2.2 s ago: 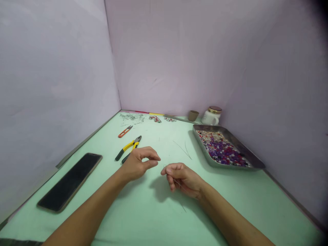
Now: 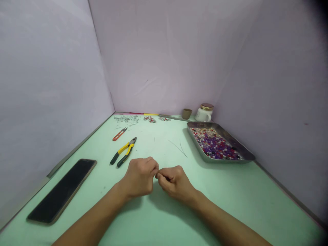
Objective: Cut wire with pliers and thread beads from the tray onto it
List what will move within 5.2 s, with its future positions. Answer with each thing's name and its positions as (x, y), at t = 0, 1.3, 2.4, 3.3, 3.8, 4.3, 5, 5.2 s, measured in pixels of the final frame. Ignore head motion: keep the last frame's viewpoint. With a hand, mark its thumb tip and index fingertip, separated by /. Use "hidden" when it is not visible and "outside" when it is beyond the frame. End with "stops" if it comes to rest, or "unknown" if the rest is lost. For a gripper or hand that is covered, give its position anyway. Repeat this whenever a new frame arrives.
long thin metal wire: (157, 173) (157, 172) (157, 167) (158, 165) (160, 165) (153, 166) (158, 166) (158, 165)
left hand: (153, 172)/(155, 175) (154, 169)/(155, 175) (155, 166)/(155, 170) (158, 164)/(156, 168) (158, 167)/(158, 170) (139, 170)/(141, 175) (156, 168)/(158, 168) (156, 166)/(157, 166)
right hand: (162, 177)/(168, 187) (160, 176)/(159, 184) (157, 169)/(158, 171) (158, 166)/(157, 165) (160, 164)/(161, 167) (160, 163)/(163, 165) (158, 166)/(160, 160) (158, 164)/(161, 168)

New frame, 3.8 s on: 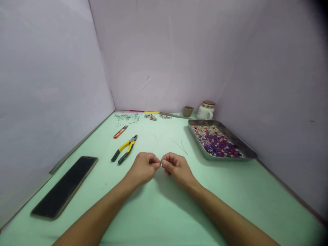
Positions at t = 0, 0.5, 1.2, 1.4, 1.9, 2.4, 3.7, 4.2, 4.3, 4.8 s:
long thin metal wire: (161, 162) (154, 163) (159, 164) (159, 162) (159, 163) (157, 157) (156, 157) (156, 165) stops
left hand: (158, 164)/(159, 168) (140, 167)/(142, 172) (157, 165)/(158, 165) (157, 163)/(158, 164) (158, 163)/(158, 164) (145, 151)/(143, 153) (152, 150)/(153, 150) (159, 157)/(157, 162) (159, 158)/(158, 161) (130, 149)/(128, 148)
right hand: (161, 161)/(162, 164) (161, 160)/(163, 163) (159, 164)/(160, 158) (159, 162)/(162, 166) (160, 163)/(163, 169) (175, 165)/(178, 168) (163, 152)/(166, 157) (156, 167)/(160, 171) (156, 167)/(159, 172) (160, 163)/(163, 165)

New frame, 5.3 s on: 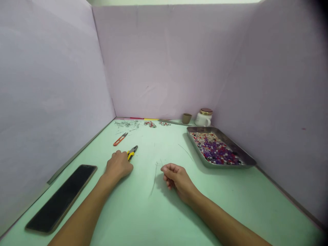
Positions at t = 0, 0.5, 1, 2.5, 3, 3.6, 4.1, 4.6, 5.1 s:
yellow and black pliers: (130, 154) (154, 164) (160, 172) (155, 168) (153, 169) (158, 169) (158, 173) stops
long thin metal wire: (158, 171) (172, 166) (176, 162) (171, 161) (168, 165) (168, 162) (172, 165) stops
left hand: (127, 164)/(128, 161) (140, 174)/(149, 168) (139, 184)/(153, 179) (143, 183)/(149, 174) (147, 185)/(154, 177) (153, 185)/(158, 179) (149, 189)/(159, 179) (149, 191)/(157, 183) (149, 190)/(157, 184)
right hand: (162, 169)/(164, 172) (176, 157)/(175, 158) (180, 156)/(177, 155) (173, 163)/(172, 164) (174, 165)/(173, 166) (172, 160)/(171, 159) (174, 160)/(174, 161) (173, 162)/(173, 163) (172, 162)/(174, 163)

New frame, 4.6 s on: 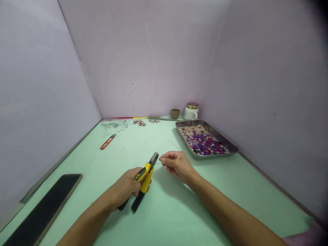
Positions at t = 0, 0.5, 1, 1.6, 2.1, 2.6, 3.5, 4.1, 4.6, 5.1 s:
yellow and black pliers: (146, 175) (145, 175) (141, 170) (121, 156) stops
long thin metal wire: (159, 163) (159, 163) (158, 164) (147, 167) (145, 171) (144, 174) (135, 167) (151, 154) (149, 164) (149, 164)
left hand: (136, 194)/(144, 184) (137, 193)/(145, 185) (133, 188)/(142, 177) (122, 162)/(121, 159) (145, 164)/(145, 170) (147, 166)/(146, 170) (136, 162)/(139, 162) (147, 188)/(156, 185) (150, 166)/(150, 170) (151, 165)/(151, 175)
right hand: (160, 160)/(161, 161) (160, 160)/(162, 161) (161, 158)/(163, 159) (154, 164)/(157, 166) (146, 171)/(150, 174) (144, 174)/(147, 179) (154, 163)/(153, 165) (157, 153)/(156, 151) (150, 160)/(147, 157) (151, 159)/(150, 159)

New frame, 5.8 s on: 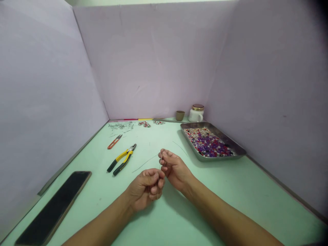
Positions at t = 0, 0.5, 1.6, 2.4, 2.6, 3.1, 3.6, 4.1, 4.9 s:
long thin metal wire: (158, 156) (156, 157) (158, 155) (158, 160) (159, 160) (159, 161) (159, 161) (159, 162) (150, 163)
left hand: (160, 175)/(162, 177) (158, 172)/(160, 177) (158, 171)/(158, 179) (158, 175)/(160, 184) (158, 176)/(161, 184) (157, 178)/(156, 187) (158, 179)/(156, 188) (158, 176)/(159, 180) (155, 169)/(153, 173)
right hand: (162, 153)/(162, 153) (159, 156)/(157, 153) (160, 155)/(160, 152) (161, 156)/(157, 155) (161, 155)/(158, 155) (162, 156)/(159, 156) (161, 157)/(159, 157) (161, 157)/(159, 156) (154, 162)/(154, 162)

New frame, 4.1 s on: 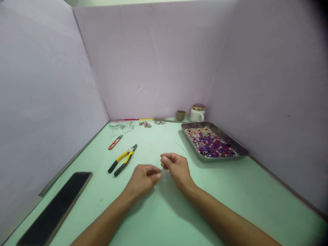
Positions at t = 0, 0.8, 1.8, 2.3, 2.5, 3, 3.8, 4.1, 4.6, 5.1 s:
yellow and black pliers: (127, 156) (127, 156) (127, 156) (127, 156) (127, 156) (128, 156) (152, 171) stops
long thin metal wire: (160, 163) (151, 164) (154, 170) (154, 167) (155, 165) (160, 150) (165, 148) (165, 149) stops
left hand: (160, 177)/(161, 181) (156, 170)/(154, 174) (154, 171)/(151, 177) (155, 167)/(152, 171) (153, 165)/(151, 171) (124, 169)/(126, 162) (142, 189)/(158, 178) (139, 192)/(156, 180) (138, 192)/(152, 182) (137, 193)/(151, 180)
right hand: (162, 158)/(160, 157) (155, 163)/(155, 163) (154, 165)/(156, 164) (154, 167)/(155, 166) (156, 165)/(158, 164) (165, 152)/(167, 152) (169, 149)/(171, 148) (169, 149)/(170, 149) stops

